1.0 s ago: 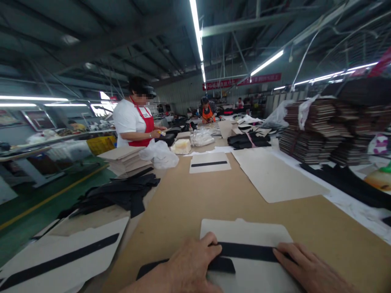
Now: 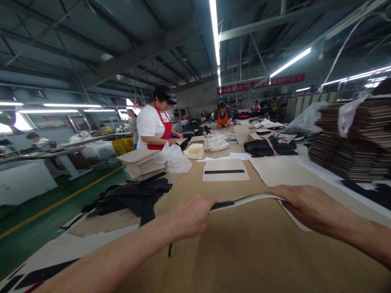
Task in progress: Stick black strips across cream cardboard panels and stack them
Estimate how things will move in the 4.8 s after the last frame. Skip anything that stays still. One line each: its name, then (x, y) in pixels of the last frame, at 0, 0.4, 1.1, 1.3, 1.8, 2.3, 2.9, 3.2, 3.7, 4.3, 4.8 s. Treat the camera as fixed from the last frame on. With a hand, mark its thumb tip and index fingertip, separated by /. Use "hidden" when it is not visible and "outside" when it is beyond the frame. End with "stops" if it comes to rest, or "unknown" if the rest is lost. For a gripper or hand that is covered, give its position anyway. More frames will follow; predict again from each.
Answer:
cream cardboard panel: (244, 200) (224, 170) (229, 176) stops
black strip: (241, 199) (223, 167) (230, 174) (227, 177) stops
cream cardboard panel: (318, 195) (318, 195) (318, 195) (318, 195) (319, 211) outside outside stops
black strip: hidden hidden hidden hidden hidden hidden hidden outside outside outside (274, 290)
bunch of black strips: (189, 221) (198, 175) (212, 182) (244, 193) (294, 219) outside outside outside outside outside (205, 292)
left hand: (203, 216)/(215, 212) (205, 174)/(210, 172) (215, 187)/(219, 182) (244, 195)/(243, 196) (289, 231)/(284, 202) outside/(238, 288) outside outside outside outside outside/(224, 292)

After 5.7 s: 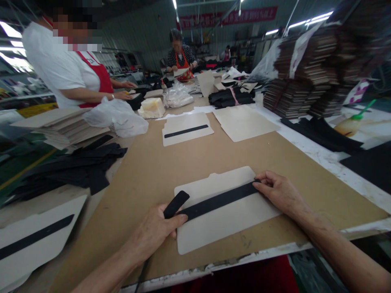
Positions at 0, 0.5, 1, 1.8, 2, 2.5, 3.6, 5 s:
cream cardboard panel: (223, 211) (223, 211) (223, 211) (223, 211) (223, 211) (223, 211) (223, 211) (216, 202)
bunch of black strips: (168, 213) (170, 212) (170, 212) (165, 220) (167, 216) (169, 215) (196, 221) (144, 244)
left hand: (186, 215)/(178, 221) (187, 213)/(181, 219) (187, 212)/(182, 216) (182, 216)/(184, 219) (182, 212)/(183, 214) (182, 213)/(179, 218) (182, 230)/(199, 212) (164, 229)/(179, 219)
right hand: (255, 184)/(256, 181) (255, 184)/(255, 182) (254, 184)/(254, 181) (254, 188)/(254, 187) (254, 189)/(254, 188) (255, 189)/(256, 186) (265, 200)/(243, 190) (263, 207)/(239, 203)

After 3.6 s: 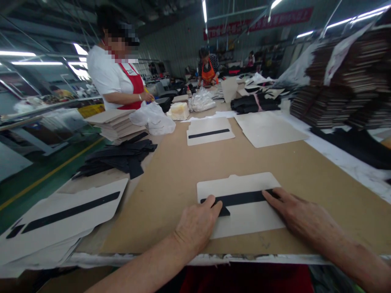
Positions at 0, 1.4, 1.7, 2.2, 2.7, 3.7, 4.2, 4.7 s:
cream cardboard panel: (244, 205) (238, 197) (212, 129) (205, 138) stops
black strip: (240, 198) (236, 199) (207, 126) (205, 136) stops
cream cardboard panel: (273, 133) (273, 133) (273, 133) (273, 133) (270, 133) (278, 216) (299, 222) (299, 222)
bunch of black strips: (217, 212) (176, 219) (166, 145) (184, 141) (253, 140) (222, 230) (234, 249) (244, 255)
left hand: (204, 217)/(219, 205) (193, 210)/(204, 205) (178, 134)/(187, 132) (185, 146)/(192, 140) (248, 144)/(248, 141) (211, 251)/(221, 203) outside/(267, 251) (295, 277)/(279, 266)
right hand: (287, 205)/(264, 192) (286, 209)/(260, 202) (245, 130)/(231, 128) (232, 140)/(222, 134) (294, 130)/(297, 130) (347, 247)/(325, 230) (289, 250)/(273, 222) (297, 256)/(282, 246)

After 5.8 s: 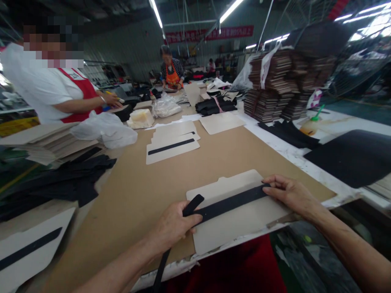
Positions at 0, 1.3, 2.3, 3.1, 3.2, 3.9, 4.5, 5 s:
cream cardboard panel: (235, 212) (235, 212) (235, 212) (235, 212) (235, 212) (235, 212) (232, 223) (213, 191)
black strip: (232, 203) (231, 202) (236, 205) (235, 202) (235, 202) (232, 201) (232, 211) (212, 188)
bunch of black strips: (185, 213) (188, 211) (182, 244) (189, 219) (188, 219) (209, 221) (204, 235) (143, 234)
left hand: (202, 217)/(199, 214) (203, 213)/(202, 207) (202, 221)/(206, 221) (200, 213)/(197, 216) (200, 214)/(197, 216) (195, 227)/(209, 210) (205, 265)/(206, 221) (163, 214)/(178, 204)
right hand: (264, 189)/(263, 185) (264, 188)/(262, 183) (262, 189)/(262, 186) (262, 189)/(262, 190) (263, 189)/(262, 189) (278, 206)/(254, 195) (269, 231)/(255, 212) unknown

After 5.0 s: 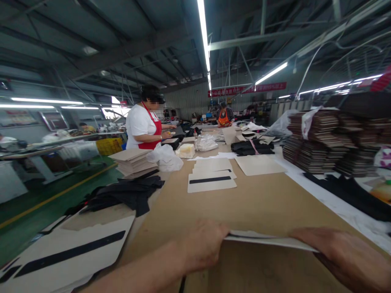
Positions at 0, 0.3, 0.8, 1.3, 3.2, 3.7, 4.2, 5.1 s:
cream cardboard panel: (266, 239) (214, 173) (212, 188) stops
black strip: (257, 236) (214, 171) (214, 185) (209, 186) stops
cream cardboard panel: (260, 165) (260, 165) (260, 165) (258, 165) hidden (291, 267) (297, 267) (297, 267)
bunch of black strips: (195, 260) (192, 177) (209, 188) (262, 192) (248, 280) outside outside outside
left hand: (214, 246)/(225, 241) (187, 179)/(196, 176) (211, 189)/(209, 192) (259, 192)/(260, 192) outside outside outside outside

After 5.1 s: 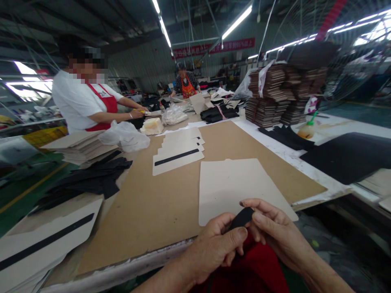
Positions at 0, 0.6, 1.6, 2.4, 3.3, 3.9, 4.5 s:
black strip: (243, 217) (247, 222) (240, 197) (238, 195) (244, 194) (239, 197) (240, 197)
bunch of black strips: (229, 232) (226, 233) (194, 195) (196, 196) (200, 207) (196, 198) (198, 198)
left hand: (248, 229)/(245, 231) (239, 230)/(238, 240) (210, 196)/(205, 197) (211, 195)/(205, 198) (212, 205)/(215, 207) (208, 196)/(207, 198) (208, 196)/(206, 200)
right hand: (253, 215)/(242, 206) (262, 218)/(256, 212) (274, 193)/(273, 191) (270, 190)/(272, 188) (268, 191)/(270, 189) (270, 195)/(272, 197) (271, 196)/(272, 197)

